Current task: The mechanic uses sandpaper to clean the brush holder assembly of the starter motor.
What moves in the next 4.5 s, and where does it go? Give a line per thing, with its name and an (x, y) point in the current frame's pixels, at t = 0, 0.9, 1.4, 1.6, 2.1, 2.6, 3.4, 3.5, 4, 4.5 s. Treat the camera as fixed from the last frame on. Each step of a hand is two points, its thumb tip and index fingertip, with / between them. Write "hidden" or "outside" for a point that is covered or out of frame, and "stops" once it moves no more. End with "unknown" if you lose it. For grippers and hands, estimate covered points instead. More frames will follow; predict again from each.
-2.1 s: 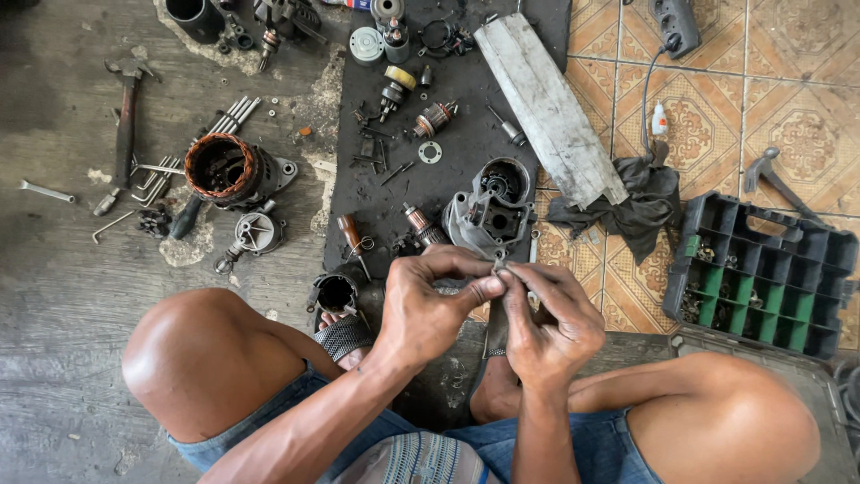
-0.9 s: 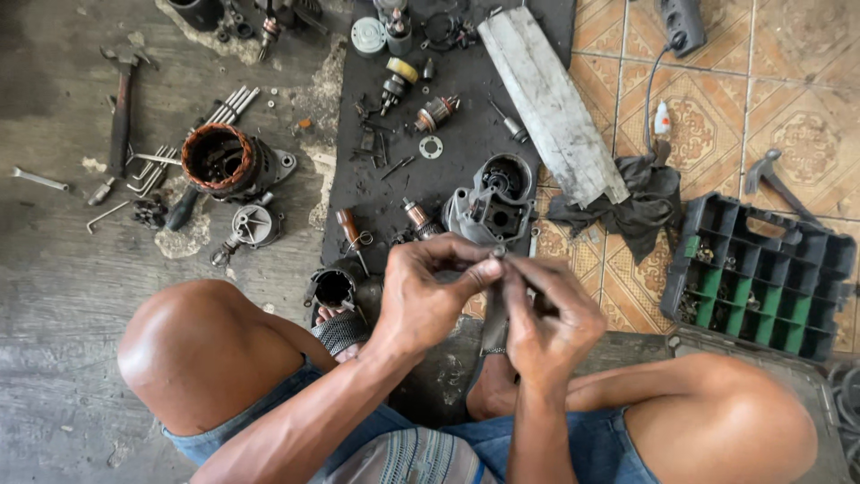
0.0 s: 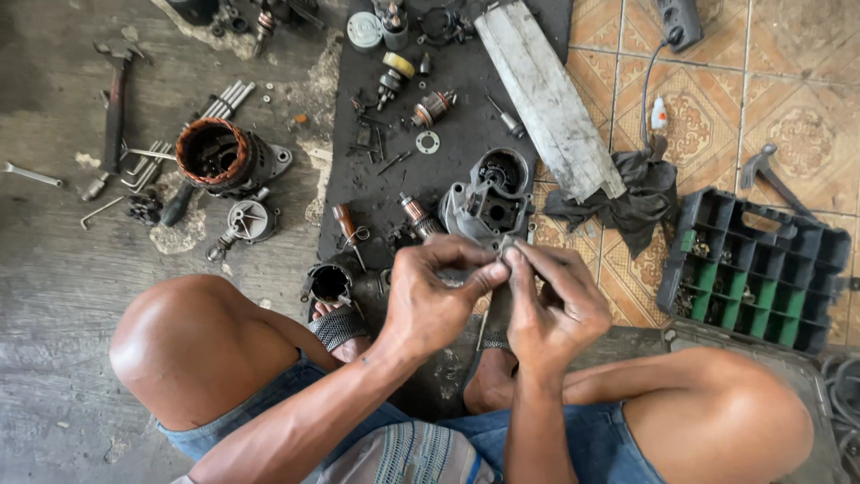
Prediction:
small copper brush holder piece: (504, 251) (496, 246) (501, 240) (500, 248) (499, 248) (479, 224) (506, 257) stops
left hand: (507, 277)/(499, 266) (501, 268)/(496, 257) (508, 264)/(500, 251) (506, 270)/(500, 258) (505, 273)/(497, 262) (480, 236)/(482, 229) (509, 280)/(504, 265) (506, 275)/(501, 260) stops
right hand: (518, 256)/(520, 251) (509, 256)/(508, 249) (516, 250)/(517, 243) (513, 256)/(512, 249) (511, 250)/(513, 248) (501, 273)/(503, 276) (521, 260)/(528, 267) (514, 271)/(517, 276) (515, 271)/(518, 276) (517, 265)/(520, 268)

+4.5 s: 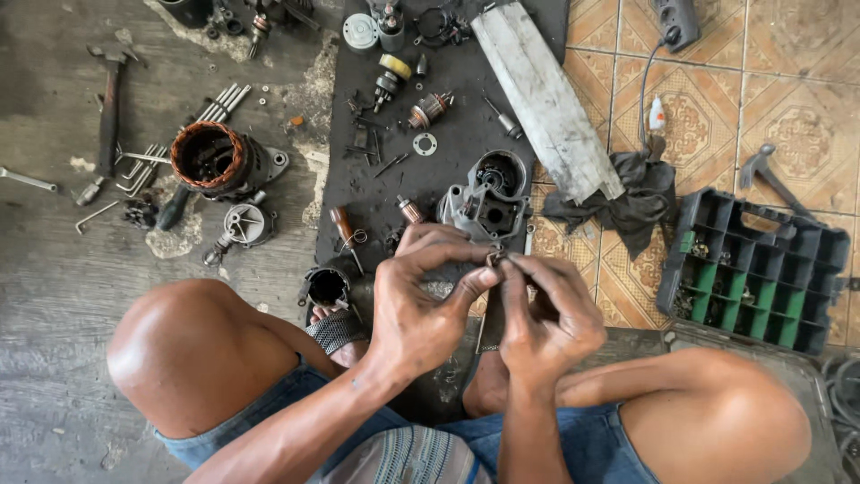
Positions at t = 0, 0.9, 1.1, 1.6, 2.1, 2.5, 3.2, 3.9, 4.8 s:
small copper brush holder piece: (494, 259) (476, 247) (477, 253) (496, 270) (506, 276) (492, 266) (498, 276) (488, 268) (453, 236)
folded piece of sandpaper: (493, 307) (522, 294) (529, 275) (532, 291) (529, 276) (514, 271) (517, 283) (512, 279) (485, 265)
left hand: (498, 276)/(494, 263) (479, 267)/(478, 253) (479, 271)/(479, 260) (499, 288)/(498, 273) (511, 295)/(506, 282) (499, 283)/(494, 273) (503, 291)/(501, 278) (491, 279)/(493, 271) (451, 249)/(455, 235)
right hand: (512, 265)/(516, 268) (544, 264)/(547, 265) (535, 279)/(543, 273) (506, 289)/(511, 288) (511, 274)/(518, 274) (494, 271)/(503, 270) (499, 270)/(508, 278) (495, 269)/(510, 290) (476, 270)/(490, 266)

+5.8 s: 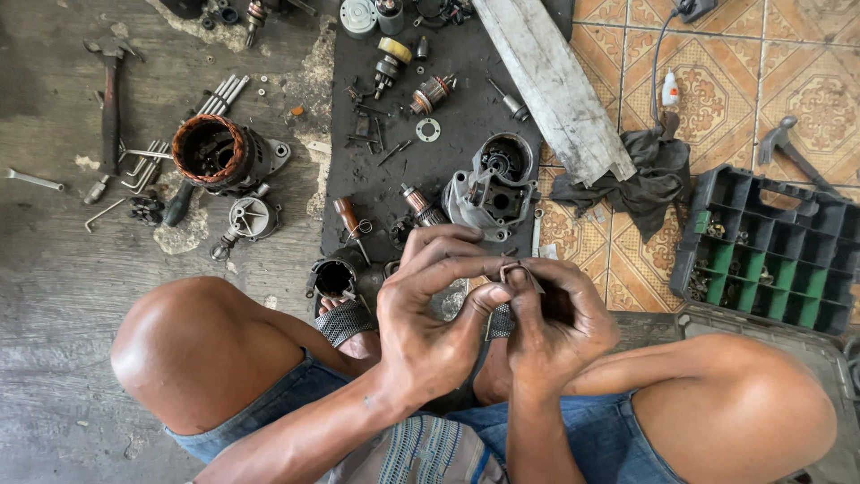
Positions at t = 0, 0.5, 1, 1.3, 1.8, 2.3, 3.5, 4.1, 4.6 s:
small copper brush holder piece: (508, 273) (509, 272) (510, 273) (510, 274) (507, 267) (494, 260) (503, 277) (520, 291) (518, 297)
folded piece of sandpaper: (529, 278) (530, 280) (537, 280) (537, 274) (527, 277) (515, 272) (529, 305) (557, 307) (558, 312)
left hand: (509, 298)/(508, 272) (511, 289)/(511, 270) (516, 300)/(516, 283) (512, 293)/(515, 274) (509, 281)/(509, 268) (495, 281)/(499, 262) (493, 280)/(501, 295) (506, 300)/(527, 303) (508, 302)/(520, 325)
right hand: (520, 276)/(529, 276) (519, 278)/(528, 278) (526, 274)/(529, 289) (524, 269)/(534, 279) (515, 268)/(527, 277) (505, 261)/(523, 278) (498, 320)/(528, 291) (529, 310)/(553, 292) (525, 318)/(553, 298)

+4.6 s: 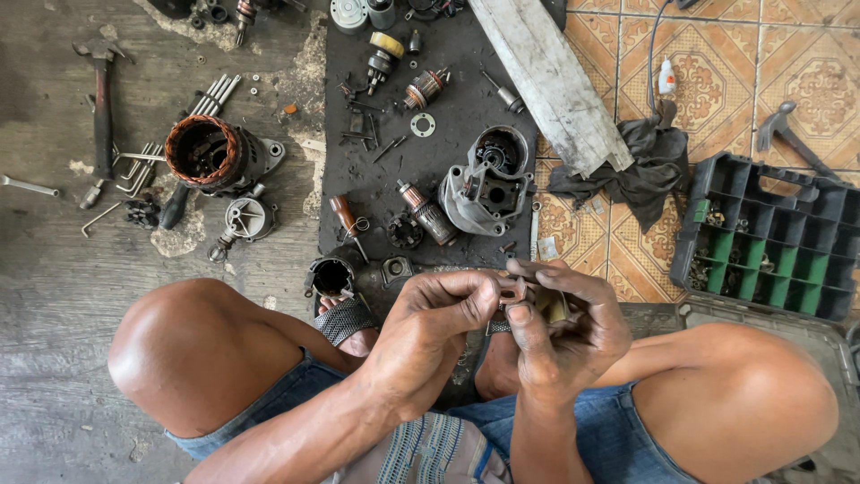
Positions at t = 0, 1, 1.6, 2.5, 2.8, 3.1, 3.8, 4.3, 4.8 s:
small copper brush holder piece: (511, 290) (515, 286) (521, 295) (522, 299) (503, 279) (491, 271) (492, 258) (497, 269) (502, 281)
folded piece of sandpaper: (552, 305) (555, 312) (551, 313) (555, 314) (540, 305) (522, 292) (525, 279) (535, 281) (544, 302)
left hand: (501, 296)/(513, 319) (504, 308)/(506, 291) (495, 314)/(523, 291) (521, 328)/(525, 290) (497, 285)/(495, 297) (485, 277)/(480, 308) (488, 267)/(485, 279) (506, 285)/(496, 254) (511, 306)/(496, 284)
right hand: (519, 312)/(547, 290) (523, 318)/(537, 292) (527, 305)/(536, 298) (533, 306)/(539, 301) (504, 300)/(514, 281) (486, 291)/(497, 265) (497, 275)/(506, 258) (516, 268)/(511, 269) (507, 285)/(515, 283)

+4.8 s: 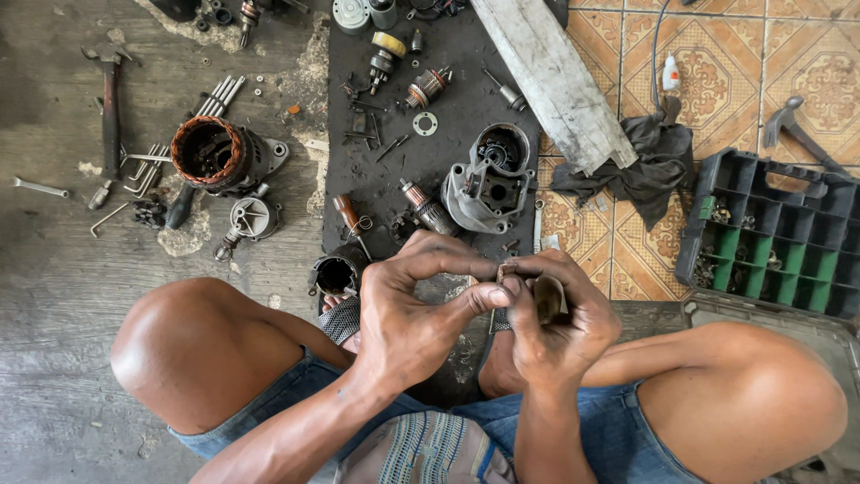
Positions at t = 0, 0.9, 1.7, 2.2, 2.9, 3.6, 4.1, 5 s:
small copper brush holder piece: (501, 274) (492, 257) hidden hidden hidden hidden hidden hidden
folded piece of sandpaper: (544, 296) (546, 289) (502, 266) (495, 248) (463, 226) (470, 226) (472, 222) (474, 232)
left hand: (510, 299)/(496, 278) (498, 279)/(496, 259) (501, 264)/(504, 243) (485, 259)/(481, 234) (457, 232)/(462, 217) (456, 227)/(470, 215) (466, 234)/(474, 220) (466, 236)/(474, 224)
right hand: (507, 279)/(515, 277) (563, 290)/(529, 217) (510, 250)/(509, 245) (490, 253)/(491, 239) (457, 227)/(464, 228) (461, 218)/(470, 233) (467, 224)/(479, 242) (469, 221)/(481, 243)

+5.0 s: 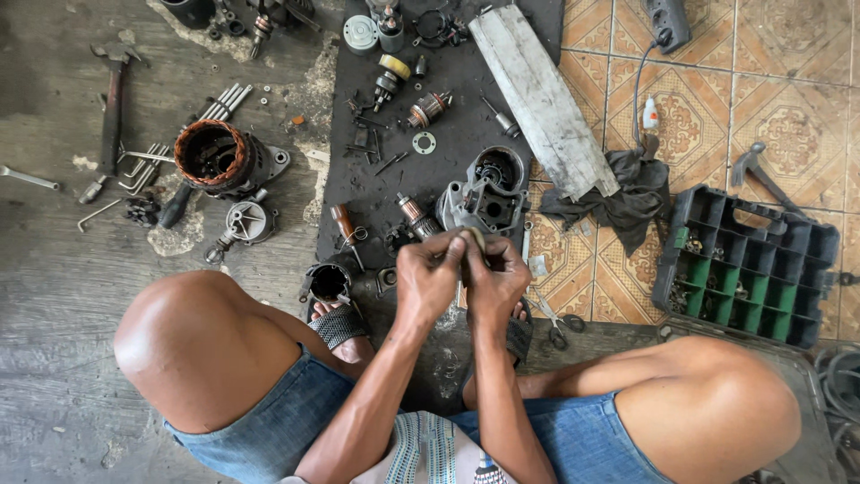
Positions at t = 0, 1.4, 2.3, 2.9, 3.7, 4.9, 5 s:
right hand: (467, 234)/(477, 255) (461, 242)/(475, 262) (473, 246)/(482, 265) (464, 240)/(478, 264) (474, 250)/(485, 244) (468, 240)/(478, 247) (465, 247)/(472, 253)

